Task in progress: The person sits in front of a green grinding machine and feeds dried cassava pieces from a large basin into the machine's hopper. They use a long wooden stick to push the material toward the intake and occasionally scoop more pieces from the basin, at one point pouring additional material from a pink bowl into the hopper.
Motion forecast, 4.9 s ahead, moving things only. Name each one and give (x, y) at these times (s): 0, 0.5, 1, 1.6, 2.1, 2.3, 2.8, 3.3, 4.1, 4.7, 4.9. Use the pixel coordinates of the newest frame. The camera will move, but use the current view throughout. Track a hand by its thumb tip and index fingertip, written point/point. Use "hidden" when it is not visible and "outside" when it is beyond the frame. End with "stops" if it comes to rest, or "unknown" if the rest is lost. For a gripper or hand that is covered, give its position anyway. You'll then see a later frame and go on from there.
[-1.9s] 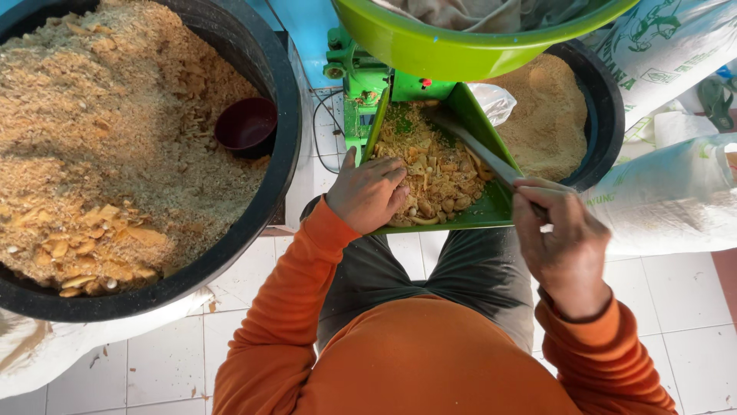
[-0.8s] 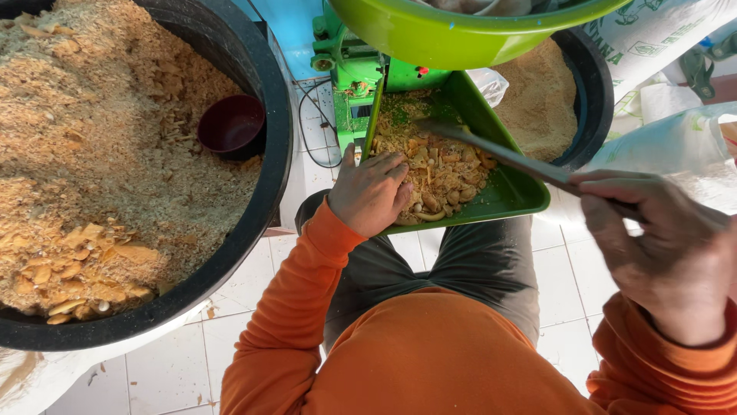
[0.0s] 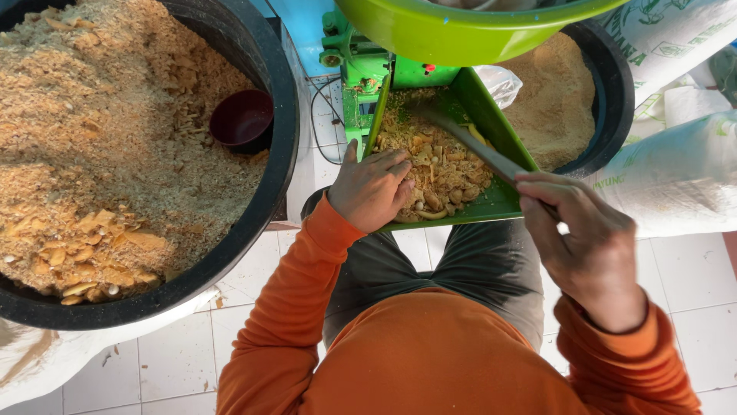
long wooden spatula: (486, 154) (459, 138) (479, 137) (521, 173) (459, 142) (487, 137) (572, 183) (546, 153) (559, 167) (575, 173) (555, 182)
left hand: (407, 183)/(403, 165) (406, 184)/(403, 168) (405, 185)/(404, 168) (405, 186)/(402, 168) (406, 185)/(402, 169) (408, 186)/(403, 169) (422, 153)/(405, 155) (419, 145)/(417, 143) (417, 97)/(425, 95) (403, 94)/(416, 92) (404, 92)/(417, 92)
right hand: (528, 201)/(528, 188) (470, 180)/(471, 163) (491, 176)/(490, 159) (580, 212)/(583, 193) (476, 191)/(481, 181) (520, 180)/(525, 173) (631, 237)/(644, 220) (593, 194)/(609, 188) (579, 217)/(597, 210) (620, 221)/(637, 215) (597, 228)/(611, 218)

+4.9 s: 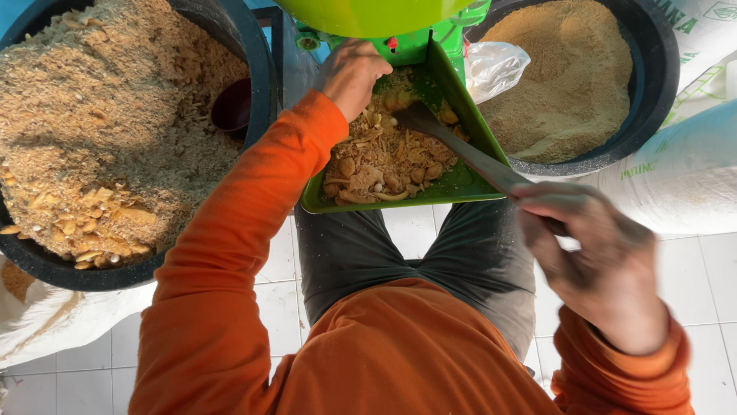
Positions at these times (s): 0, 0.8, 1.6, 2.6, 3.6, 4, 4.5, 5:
long wooden spatula: (474, 158) (421, 135) (425, 159) (383, 134) (421, 128) (378, 152) (381, 135) (521, 186)
left hand: (373, 71)/(386, 70) (360, 74)/(368, 70) (368, 164)/(363, 148) (365, 168)/(359, 153) (367, 176)/(361, 158) stops
right hand: (520, 210)/(531, 198) (440, 186)/(446, 178) (471, 212)/(480, 201) (396, 196)/(398, 184) (453, 179)/(457, 169) (418, 195)/(424, 186) (409, 194)/(414, 189) (563, 235)/(573, 222)

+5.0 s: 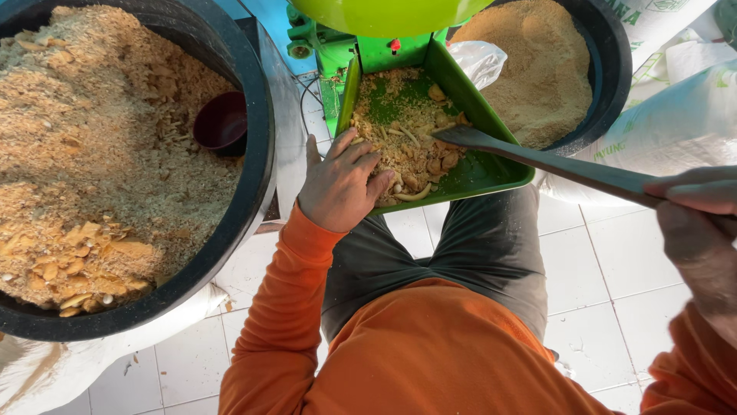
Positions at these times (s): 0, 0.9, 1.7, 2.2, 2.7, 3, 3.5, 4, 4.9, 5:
long wooden spatula: (564, 167) (485, 125) (470, 128) (471, 123) (531, 155) (483, 134) (463, 136) (445, 138) (470, 142) (449, 130)
left hand: (389, 177)/(375, 160) (388, 177)/(375, 161) (390, 179)/(377, 160) (388, 179)/(374, 164) (398, 174)/(394, 164) (400, 171)/(399, 163) (397, 177)/(390, 159) (398, 179)/(386, 164) (396, 172)/(390, 158) (394, 171)/(388, 154)
right hand: (613, 209)/(624, 195) (516, 160)/(539, 159) (504, 176)/(522, 175) (506, 161)/(517, 155) (602, 214)/(622, 209) (520, 185)/(534, 178) (491, 181)/(508, 177) (468, 182)/(480, 177) (518, 190)/(528, 185) (483, 178)/(493, 176)

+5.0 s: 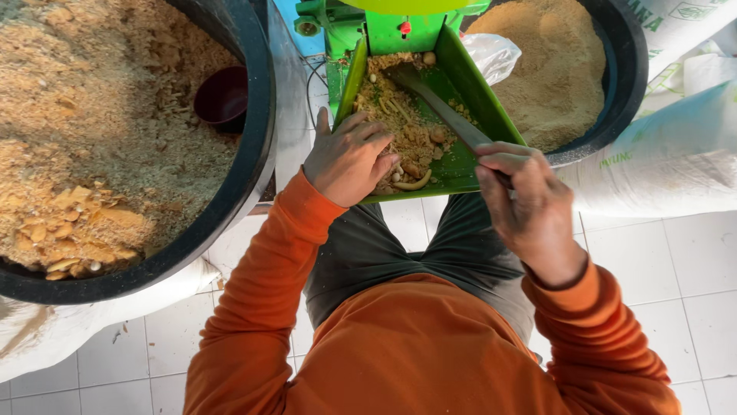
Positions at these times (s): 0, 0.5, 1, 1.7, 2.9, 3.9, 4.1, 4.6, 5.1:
long wooden spatula: (450, 116) (429, 111) (490, 139) (467, 119) (461, 123) (436, 141) (422, 120) (486, 161) (489, 143)
left hand: (392, 157)/(387, 139) (391, 154)/(382, 139) (393, 154)/(382, 142) (392, 155)/(383, 142) (393, 162)/(381, 150) (394, 163)/(381, 153) (393, 165)/(380, 157) (392, 165)/(381, 159) (376, 116)/(382, 112)
right hand: (481, 170)/(492, 168) (454, 169)/(463, 162) (530, 189)/(547, 181) (492, 163)/(508, 159) (487, 169)/(499, 165) (477, 194)/(489, 187) (440, 168)/(449, 162) (533, 215)/(549, 210) (517, 189)/(527, 181)

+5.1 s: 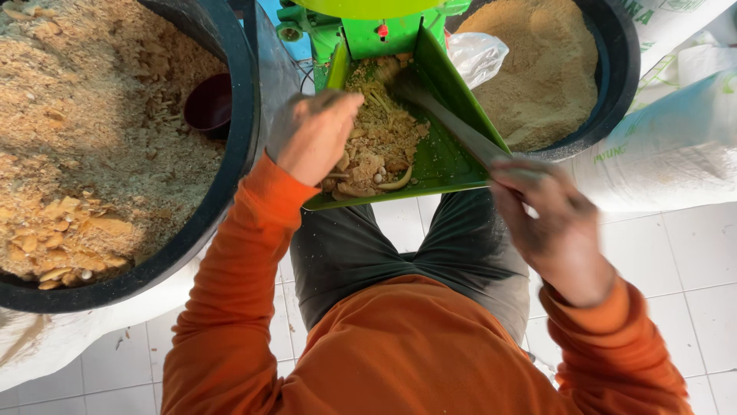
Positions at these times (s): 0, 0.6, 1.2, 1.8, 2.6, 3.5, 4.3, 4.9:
long wooden spatula: (463, 133) (463, 130) (433, 124) (437, 115) (468, 112) (612, 122) (517, 60) (540, 70)
left hand: (352, 110)/(358, 105) (342, 160)/(347, 147) (336, 162)/(350, 154) (346, 138)/(349, 130) (352, 134)/(360, 123) (452, 122)/(460, 107) (492, 51)/(487, 48) (487, 58)/(481, 55)
right hand: (494, 180)/(504, 171) (521, 185)/(533, 173) (461, 186)/(475, 179) (447, 181)/(460, 171) (482, 167)/(495, 159) (728, 190)/(726, 187) (523, 31)/(518, 35) (569, 59)/(565, 60)

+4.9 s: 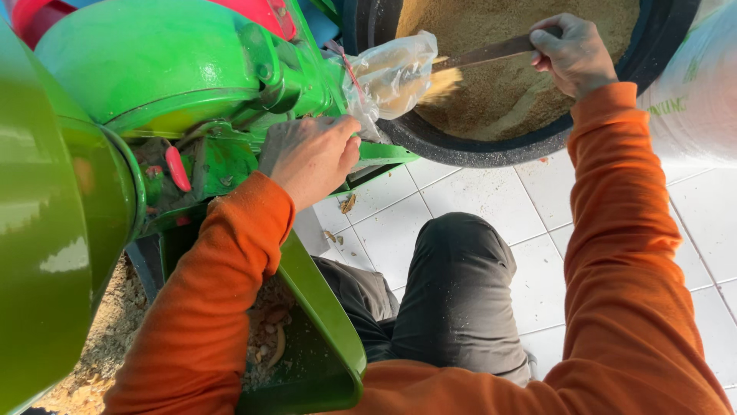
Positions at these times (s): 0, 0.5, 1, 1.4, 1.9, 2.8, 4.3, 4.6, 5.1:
long wooden spatula: (489, 53) (453, 60) (533, 79) (523, 146) (516, 234) outside outside outside outside
left hand: (355, 143)/(349, 138) (349, 142)/(341, 141) (345, 138)/(343, 121) (219, 344)/(209, 313) (211, 385)/(203, 340) (197, 406)/(188, 368) (194, 405)/(185, 366) (196, 402)/(188, 368) (203, 396)/(196, 366)
right hand: (526, 23)/(524, 21) (462, 43)/(457, 43) (594, 72)/(594, 70) (562, 144)/(556, 143) outside/(717, 369) outside outside outside outside

